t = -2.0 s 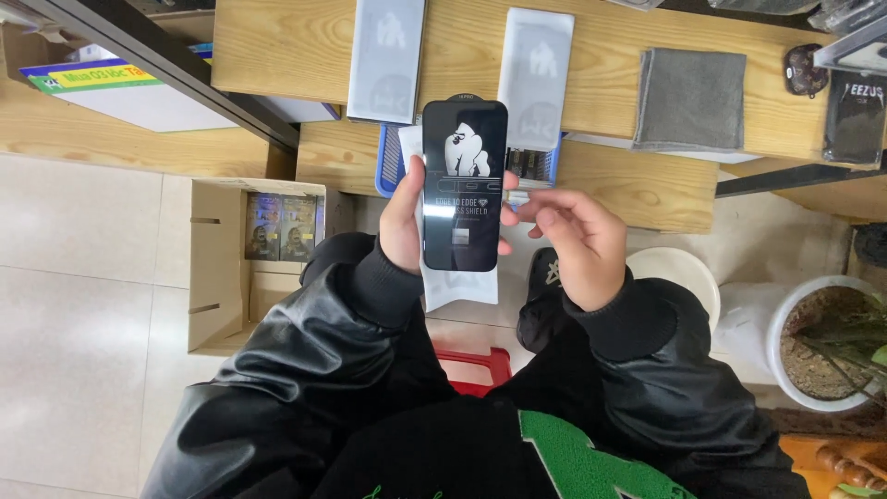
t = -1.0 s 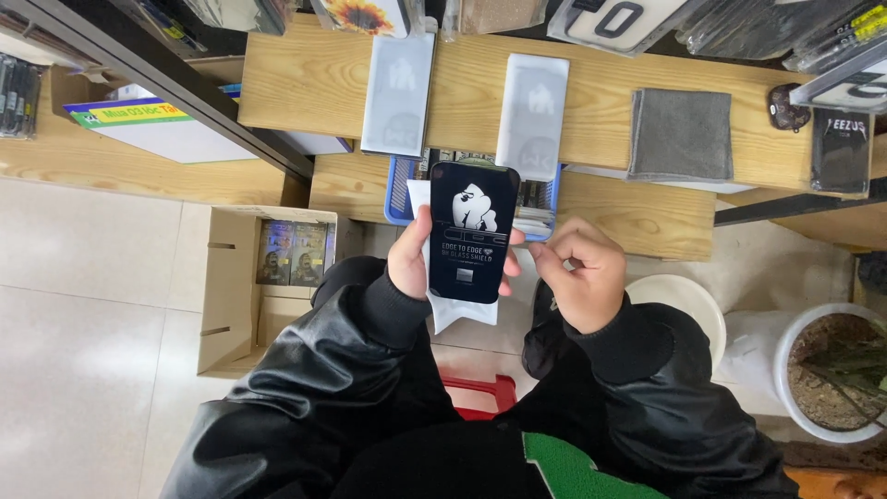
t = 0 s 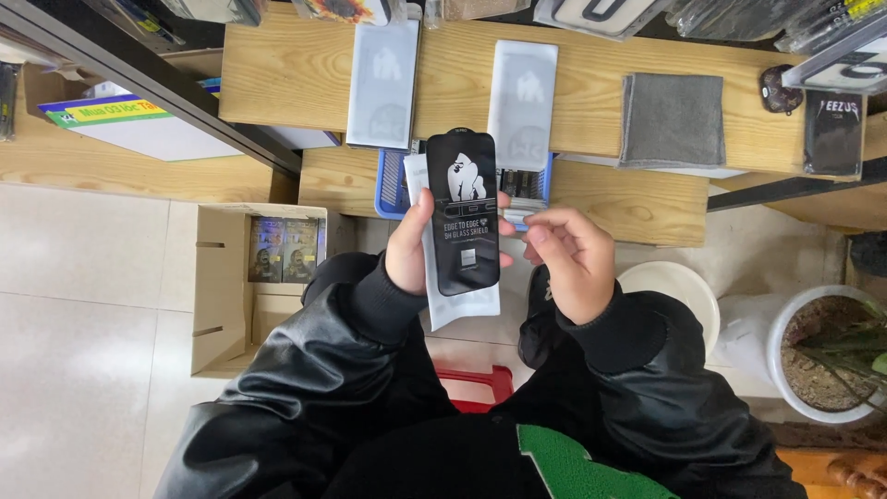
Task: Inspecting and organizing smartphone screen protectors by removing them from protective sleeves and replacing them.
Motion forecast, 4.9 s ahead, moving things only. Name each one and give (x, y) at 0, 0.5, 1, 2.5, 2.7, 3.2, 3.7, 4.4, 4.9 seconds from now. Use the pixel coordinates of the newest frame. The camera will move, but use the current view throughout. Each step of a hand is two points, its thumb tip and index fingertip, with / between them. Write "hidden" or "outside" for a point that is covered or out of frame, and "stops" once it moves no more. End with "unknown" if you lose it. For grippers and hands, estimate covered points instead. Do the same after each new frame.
black screen protector with gorilla print: (464, 211) (480, 218) (534, 230) (568, 242) (598, 224) (594, 213) (588, 211) (566, 214) (559, 202)
white translucent sleeve: (435, 256) (448, 217) (503, 235) (484, 267) (486, 250) (479, 226) (478, 234) (494, 241) (492, 274)
left hand: (422, 186)/(501, 191) (466, 220)/(489, 185) (523, 259)/(526, 190) (492, 230)/(514, 215) (489, 217)/(501, 207) (490, 215)/(497, 214) (492, 222)/(503, 224) (506, 238)/(513, 231) (500, 228)/(504, 242)
right hand: (533, 228)/(526, 228) (543, 220)/(536, 214) (525, 249)/(558, 166) (613, 252)/(613, 165) (666, 225)/(667, 152) (670, 204)/(656, 154) (666, 199)/(641, 159) (605, 200)/(622, 169) (632, 227)/(632, 159)

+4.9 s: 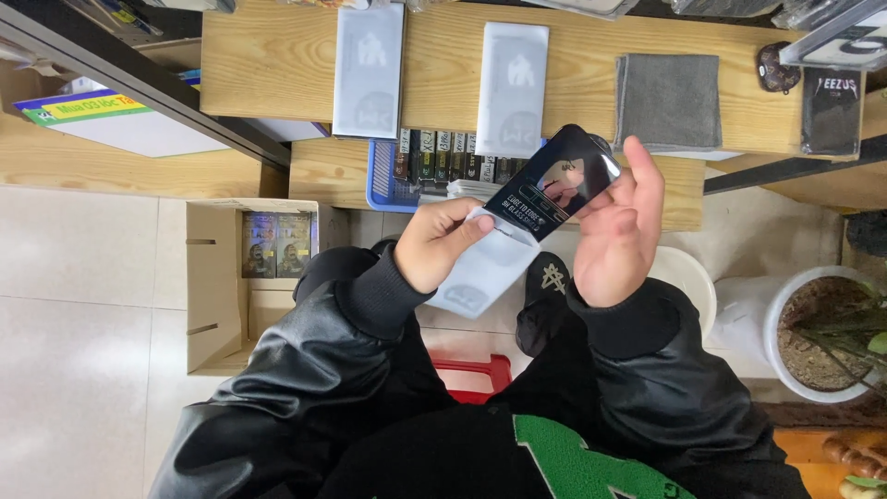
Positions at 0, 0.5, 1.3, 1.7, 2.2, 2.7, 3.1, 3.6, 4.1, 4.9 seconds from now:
black screen protector with gorilla print: (549, 191) (580, 246) (578, 252) (576, 255) (575, 256) (572, 254) (538, 245) hidden hidden hidden
white translucent sleeve: (484, 266) (493, 318) (513, 309) (513, 308) (512, 309) (518, 310) (510, 309) (489, 279) (479, 264) (482, 240)
left hand: (490, 219)/(495, 233) (527, 275)/(517, 290) (533, 278)/(520, 293) (535, 278)/(530, 293) (533, 281)/(539, 290) (537, 283)/(533, 294) (522, 256)/(531, 256) (490, 213)/(500, 220) (483, 203)/(494, 199) (486, 238)/(492, 203)
right hand: (623, 215)/(623, 144) (653, 239)/(597, 157) (643, 251)/(571, 174) (638, 258)/(567, 180) (640, 263)/(565, 180) (639, 257)/(557, 178) (606, 222)/(514, 188) (551, 222)/(503, 216) (505, 241)/(501, 221) (505, 236)/(498, 237)

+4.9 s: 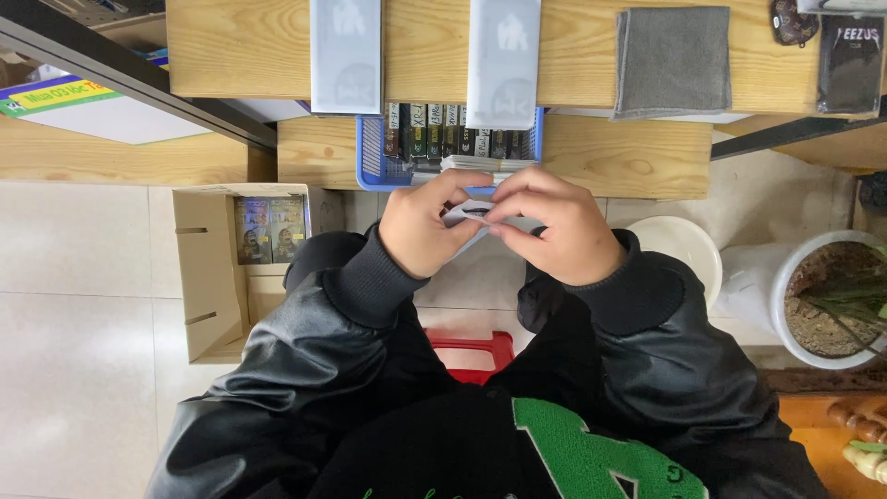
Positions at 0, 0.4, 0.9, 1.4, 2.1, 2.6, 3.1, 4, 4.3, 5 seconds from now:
white translucent sleeve: (474, 222) (475, 214) (479, 214) (474, 240) (478, 229) (439, 222) (475, 228) (470, 224) (434, 210) (490, 224)
left hand: (479, 218)/(484, 181) (481, 221)/(487, 189) (485, 220)/(484, 193) (492, 221)/(481, 204) (488, 210)/(481, 201) (384, 131)/(402, 142) (489, 194)/(477, 198) (480, 200)/(461, 204) (406, 137)/(413, 167) (487, 193)/(478, 208)
right hand: (498, 216)/(490, 218) (501, 214)/(506, 214) (502, 211)/(498, 200) (517, 196)/(521, 180) (513, 192)/(517, 187) (434, 277)/(437, 283) (473, 233)/(466, 235) (492, 222)/(512, 171) (437, 277)/(443, 299) (486, 197)/(477, 222)

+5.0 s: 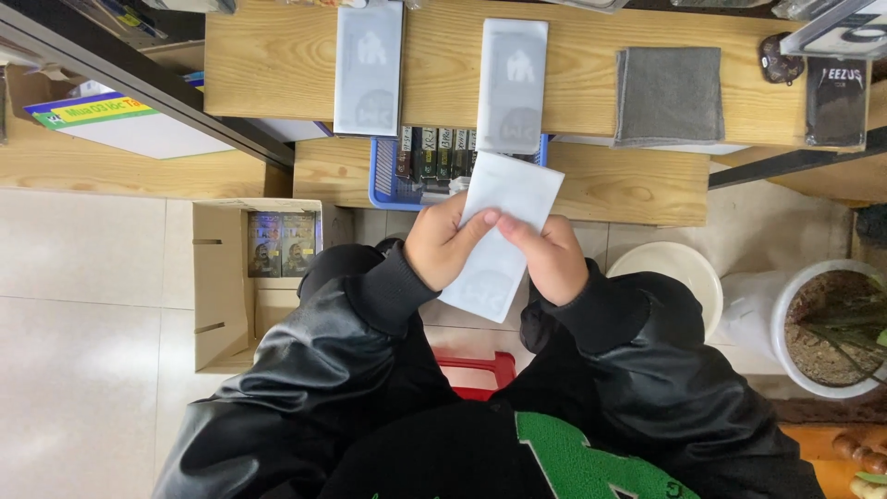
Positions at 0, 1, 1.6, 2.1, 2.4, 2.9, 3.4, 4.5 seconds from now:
white translucent sleeve: (499, 237) (480, 200) (445, 161) (382, 66) (381, 63) (376, 50) (377, 48) (368, 59)
left hand: (497, 208)/(487, 223) (438, 173)/(501, 181) (440, 133)/(443, 117) (358, 54)/(332, 17) (350, 56)/(346, 43) (402, 69)/(350, 36) (398, 66)/(351, 36) (400, 67)/(356, 43)
right hand: (496, 212)/(487, 235) (447, 290)/(433, 240) (534, 138)/(535, 104) (532, 116)/(530, 117) (522, 114)/(537, 99) (512, 122)/(542, 84) (514, 121)/(549, 84) (548, 121)/(543, 130)

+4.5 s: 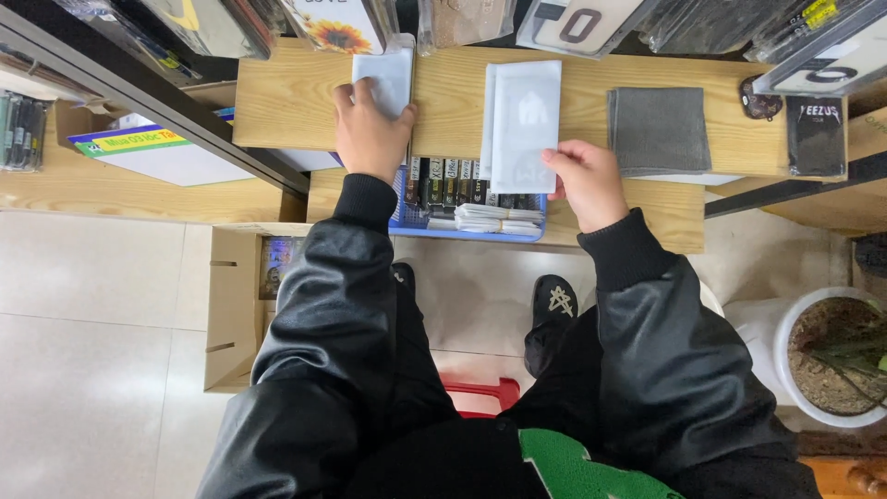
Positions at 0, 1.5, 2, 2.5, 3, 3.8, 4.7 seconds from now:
white translucent sleeve: (525, 126) (493, 219) (499, 213) (503, 224) (492, 237) (533, 298) (540, 317)
black screen protector with gorilla print: hidden hidden hidden hidden (502, 149) (568, 224) (638, 194)
left hand: (411, 106)/(372, 85) (453, 171)/(544, 191) (468, 185)/(550, 199) (482, 199)/(548, 215) (476, 204)/(535, 222) (518, 280)/(575, 283) (530, 293)/(587, 302)
right hand: (545, 153)/(541, 162) (480, 266)/(487, 293) (481, 267)/(492, 291) (478, 269)/(494, 291) (510, 269)/(522, 272) (598, 246)/(547, 187) (740, 148)/(672, 118)

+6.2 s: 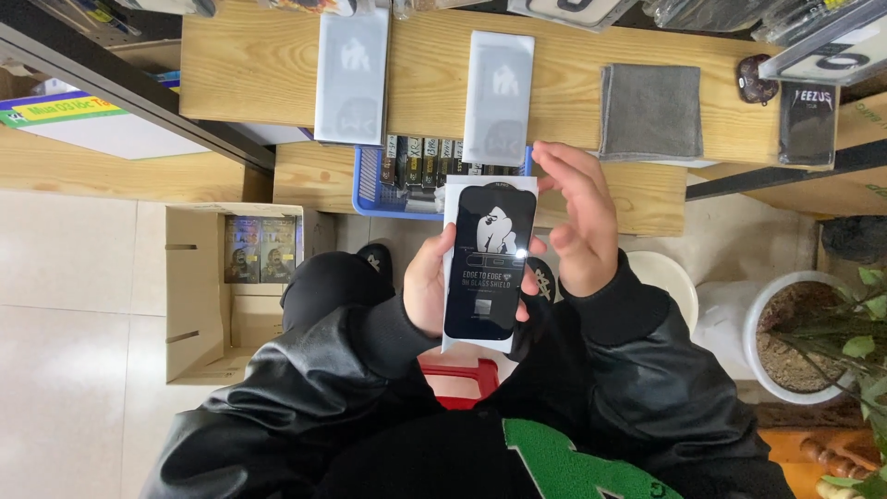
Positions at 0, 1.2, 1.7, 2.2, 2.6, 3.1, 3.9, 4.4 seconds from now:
white translucent sleeve: (455, 208) (401, 177) (420, 194) (441, 218) (396, 181) (446, 211) (397, 177) (458, 206)
black screen protector with gorilla print: (488, 261) (447, 217) (461, 238) (477, 259) (443, 223) (475, 260) (441, 220) (481, 253)
left hand: (451, 218)/(531, 235) (397, 190)/(472, 178) (415, 189)/(486, 190) (447, 216)/(511, 220) (401, 196)/(478, 198) (449, 227)/(507, 228) (393, 189)/(472, 192) (454, 220)/(508, 214)
right hand: (560, 234)/(543, 155) (450, 369)/(411, 306) (472, 335)/(433, 271) (516, 281)/(509, 186) (451, 373)/(406, 314) (492, 304)/(459, 233) (443, 367)/(399, 312) (479, 319)/(444, 248)

